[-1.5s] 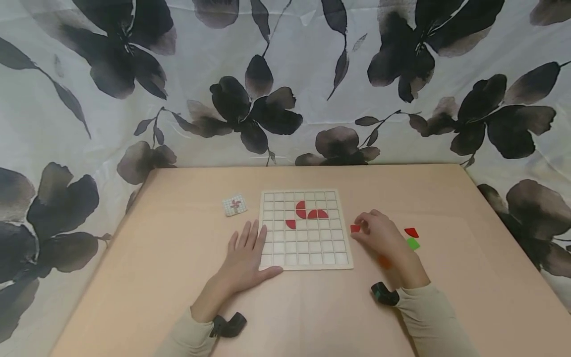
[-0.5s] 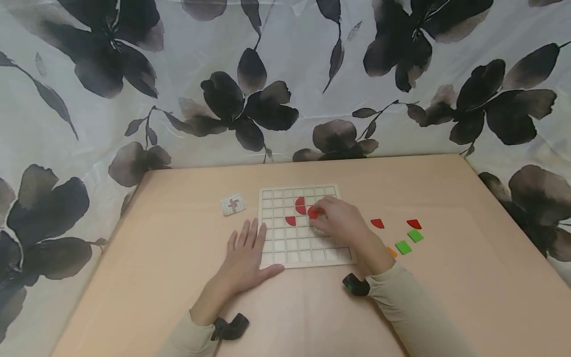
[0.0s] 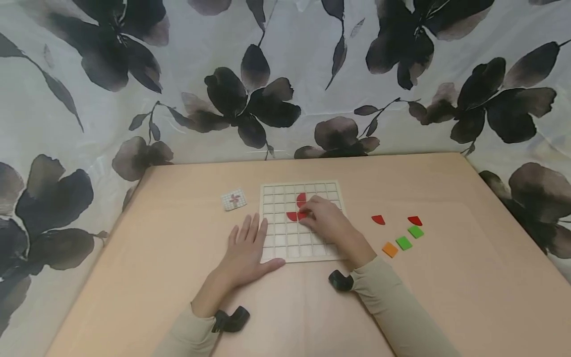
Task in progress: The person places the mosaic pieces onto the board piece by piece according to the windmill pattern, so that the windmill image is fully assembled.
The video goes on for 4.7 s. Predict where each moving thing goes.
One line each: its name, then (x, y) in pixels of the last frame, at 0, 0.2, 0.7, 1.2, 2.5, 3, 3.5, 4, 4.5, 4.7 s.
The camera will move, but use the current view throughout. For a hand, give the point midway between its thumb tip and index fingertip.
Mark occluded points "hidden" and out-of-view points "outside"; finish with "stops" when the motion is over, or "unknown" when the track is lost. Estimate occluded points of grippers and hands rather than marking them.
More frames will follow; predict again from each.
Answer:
red quarter-circle tile: (378, 219) (378, 219) (378, 219) (378, 219) (371, 215) (370, 216) (360, 209) (326, 208) (314, 214) (314, 215)
right hand: (298, 218) (298, 216) (298, 217) (302, 211) (370, 218) (371, 217) (361, 210) (325, 208) (317, 213) (317, 214)

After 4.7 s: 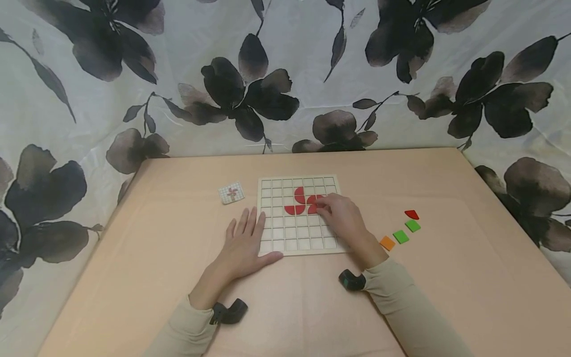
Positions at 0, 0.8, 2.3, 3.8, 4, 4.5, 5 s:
red quarter-circle tile: (411, 214) (411, 214) (411, 214) (411, 214) (411, 214) (406, 211) (381, 203)
right hand: (315, 208) (314, 211) (313, 211) (360, 192) (388, 195) (408, 216) (373, 206)

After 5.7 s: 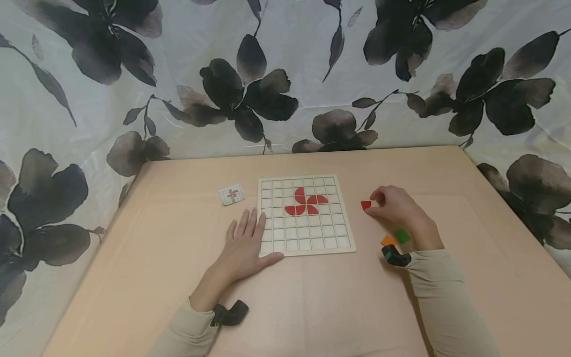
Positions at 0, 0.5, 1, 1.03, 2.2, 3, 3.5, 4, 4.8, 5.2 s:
red quarter-circle tile: (366, 204) (366, 203) (366, 204) (366, 204) (326, 211) (315, 217) stops
right hand: (369, 207) (369, 208) (369, 208) (369, 208) (326, 215) (316, 221) (316, 222) (315, 221) (355, 203) (410, 213)

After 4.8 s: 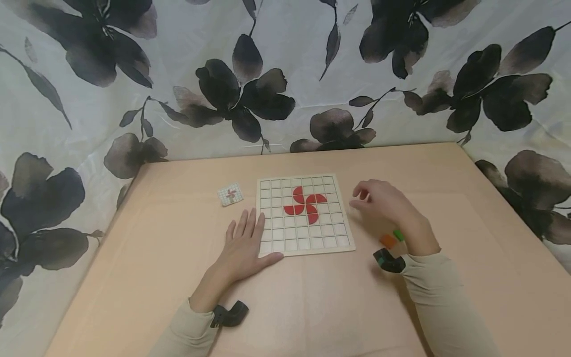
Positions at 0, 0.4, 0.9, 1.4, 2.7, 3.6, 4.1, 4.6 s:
green square tile: (413, 222) (413, 222) (411, 217) (368, 205) (352, 203) (307, 212) (303, 219) (303, 218)
right hand: (353, 202) (409, 211) (409, 219) (368, 204) (356, 205) (309, 215) (303, 219) (304, 219)

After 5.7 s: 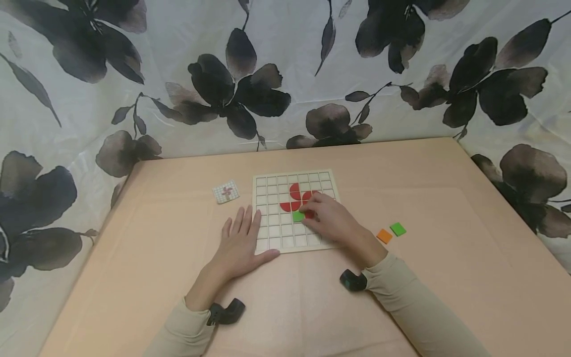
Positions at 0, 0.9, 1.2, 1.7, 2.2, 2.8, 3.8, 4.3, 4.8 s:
green square tile: (398, 229) (398, 229) (398, 229) (398, 226) (371, 199) stops
orange square tile: (384, 236) (384, 236) (379, 233) (367, 218) (367, 218) (367, 218) (361, 216) (354, 214) (350, 209)
right hand: (300, 217) (386, 212) (380, 210) (388, 212) (369, 199) (371, 204) (363, 217) (358, 216) (353, 211)

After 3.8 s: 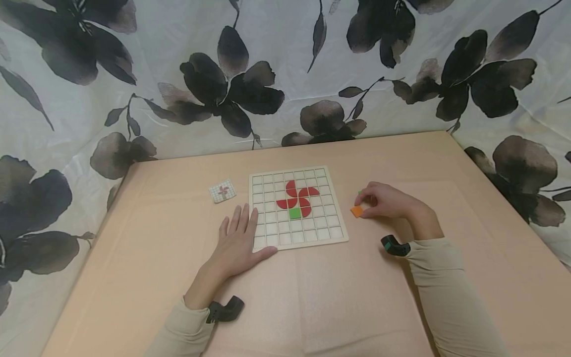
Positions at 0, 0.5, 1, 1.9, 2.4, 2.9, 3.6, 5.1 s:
orange square tile: (356, 211) (350, 209) (346, 205) (304, 220) (297, 223) stops
right hand: (358, 213) (353, 211) (348, 207) (305, 223) (300, 225) (299, 226) (329, 199) (369, 197)

